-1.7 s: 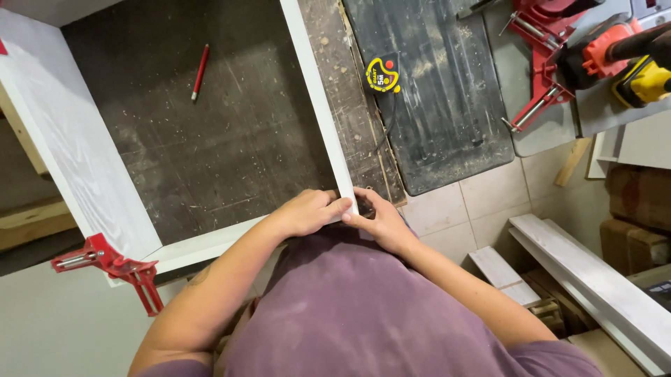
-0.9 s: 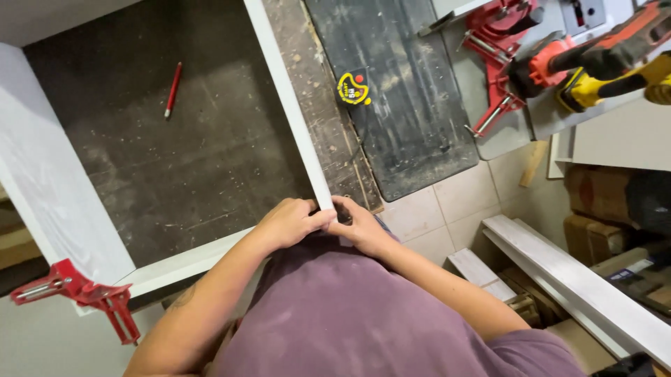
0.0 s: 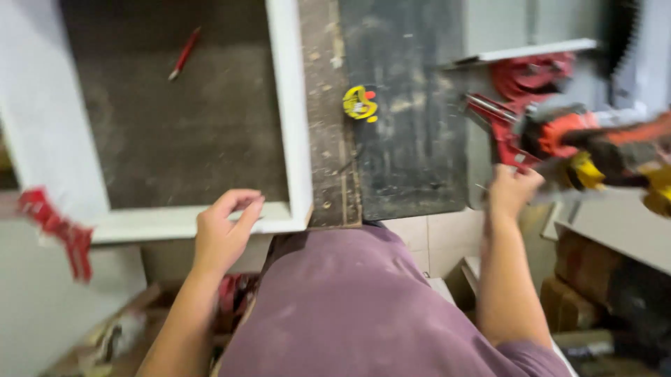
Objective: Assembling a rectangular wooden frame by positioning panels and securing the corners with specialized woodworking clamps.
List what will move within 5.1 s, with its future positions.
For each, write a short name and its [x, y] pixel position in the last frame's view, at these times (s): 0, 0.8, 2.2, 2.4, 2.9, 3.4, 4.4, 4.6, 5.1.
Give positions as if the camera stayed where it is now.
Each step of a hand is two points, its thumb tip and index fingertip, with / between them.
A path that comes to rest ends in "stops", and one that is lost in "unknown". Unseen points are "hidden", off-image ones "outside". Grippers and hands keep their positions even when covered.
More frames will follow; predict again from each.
red corner clamp: [503, 136] [244, 246] [266, 232] [252, 245] [254, 244] [269, 230] [273, 226] [274, 225] [270, 229]
left hand: [257, 204]/[260, 197] [260, 282]/[265, 281] [269, 262]/[276, 263] stops
right hand: [502, 168]/[523, 169] [306, 223]/[299, 194] [338, 210]/[335, 175] [345, 225]/[348, 174] [342, 212]/[354, 176] [341, 189]/[347, 197] [355, 170]/[359, 192] [356, 169]/[362, 190] [350, 184]/[352, 192]

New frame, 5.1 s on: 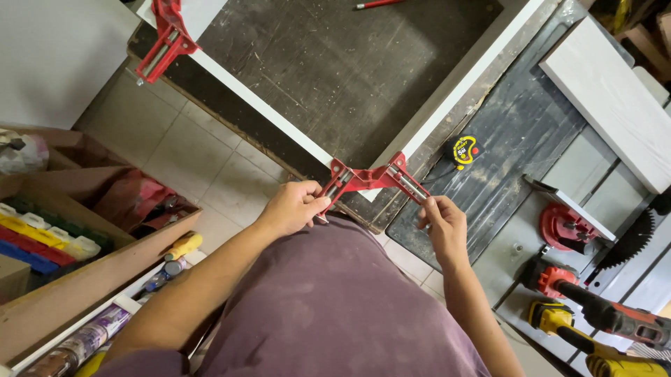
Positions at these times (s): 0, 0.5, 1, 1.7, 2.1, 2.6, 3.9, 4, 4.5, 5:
red corner clamp: [368, 179] [362, 181] [356, 183] [355, 182] stops
left hand: [327, 203]/[328, 208] [334, 212]/[329, 217] [325, 216]/[324, 206] [328, 238]/[333, 236] [335, 220]/[325, 221] [311, 221]/[319, 209] [322, 228]/[328, 215] [326, 232]/[333, 217] [325, 227]/[327, 210] [323, 215]/[335, 217]
right hand: [430, 197]/[421, 204] [357, 214]/[365, 158] [363, 198]/[356, 165] stops

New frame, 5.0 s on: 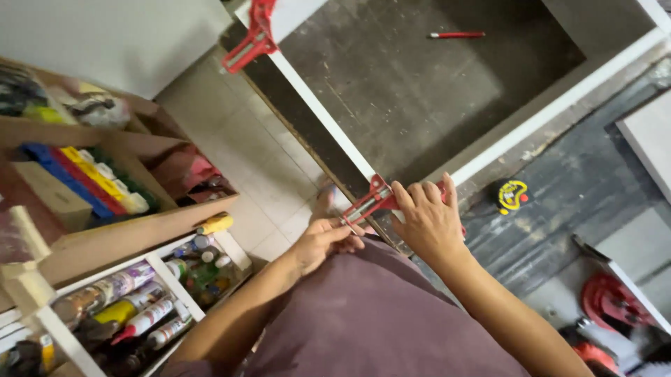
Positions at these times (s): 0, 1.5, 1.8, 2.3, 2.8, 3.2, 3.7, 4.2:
left hand: [352, 225]/[363, 230] [356, 230]/[361, 229] [360, 233]/[341, 233] [345, 214]/[345, 207] [350, 224]/[353, 217] [354, 232]/[345, 204] [359, 227]/[365, 221] [362, 227]/[364, 224]

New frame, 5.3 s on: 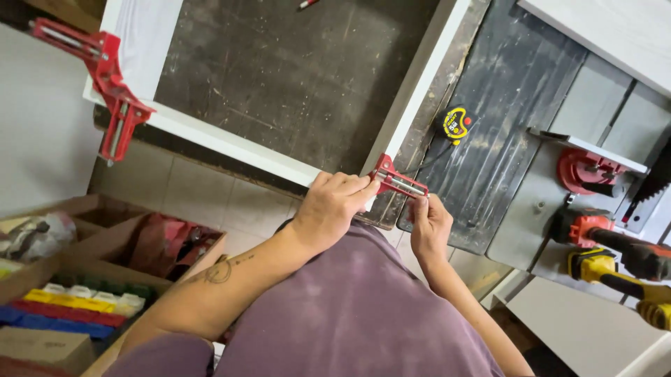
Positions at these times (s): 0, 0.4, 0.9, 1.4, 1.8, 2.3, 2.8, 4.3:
red corner clamp: [382, 180] [381, 177] [359, 188] [357, 192] [359, 190] [356, 189] [359, 191] [372, 184]
left hand: [368, 205]/[379, 182] [368, 201]/[379, 182] [305, 208]/[293, 194] [343, 206]/[344, 181] [342, 209]/[344, 182] [341, 209]/[344, 184] [342, 209]/[344, 185] [367, 209]/[389, 159]
right hand: [421, 194]/[409, 213] [423, 191]/[416, 221] [358, 235]/[360, 232] [334, 239]/[317, 238] [333, 244]/[311, 239] [330, 245]/[307, 233] [337, 242]/[306, 235] [406, 211]/[413, 200]

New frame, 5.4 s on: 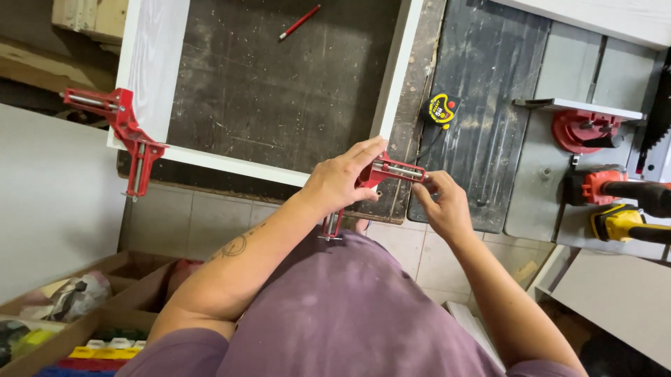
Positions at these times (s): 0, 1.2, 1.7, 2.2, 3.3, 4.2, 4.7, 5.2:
red corner clamp: [370, 176] [372, 177] [370, 175] [367, 176] [363, 179] [357, 184] [354, 186] [360, 185]
left hand: [375, 202]/[386, 144] [375, 200]/[385, 150] [375, 202]/[383, 151] [376, 201]/[383, 150] [375, 198]/[371, 140] [344, 240]/[332, 247] [343, 241]/[328, 252] [363, 220]/[343, 164]
right hand: [414, 184]/[419, 183] [417, 186]/[424, 196] [420, 191]/[420, 163] [407, 188]/[413, 153] [402, 190]/[404, 188] [373, 218]/[376, 208] [368, 217]/[357, 188] [366, 218]/[379, 186]

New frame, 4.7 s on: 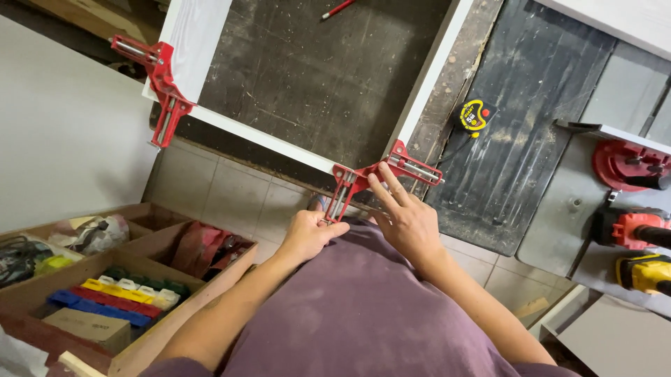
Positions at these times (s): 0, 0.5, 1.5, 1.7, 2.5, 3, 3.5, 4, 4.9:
red corner clamp: [367, 176] [372, 175] [381, 172] stops
left hand: [346, 229]/[329, 237] [368, 210]/[360, 151] [368, 208]/[370, 181] [374, 211]/[370, 183] [379, 207]/[374, 174] [376, 194]/[370, 179] [379, 197]/[373, 182] [392, 200]/[372, 176] [383, 209]/[371, 174]
right hand: [374, 209]/[368, 177] [373, 210]/[394, 182] [359, 204]/[383, 177] [363, 198]/[383, 178] [371, 210]/[389, 186] [376, 196]/[387, 182] [372, 200]/[383, 187] [444, 186]/[426, 193] [439, 161]/[428, 184]

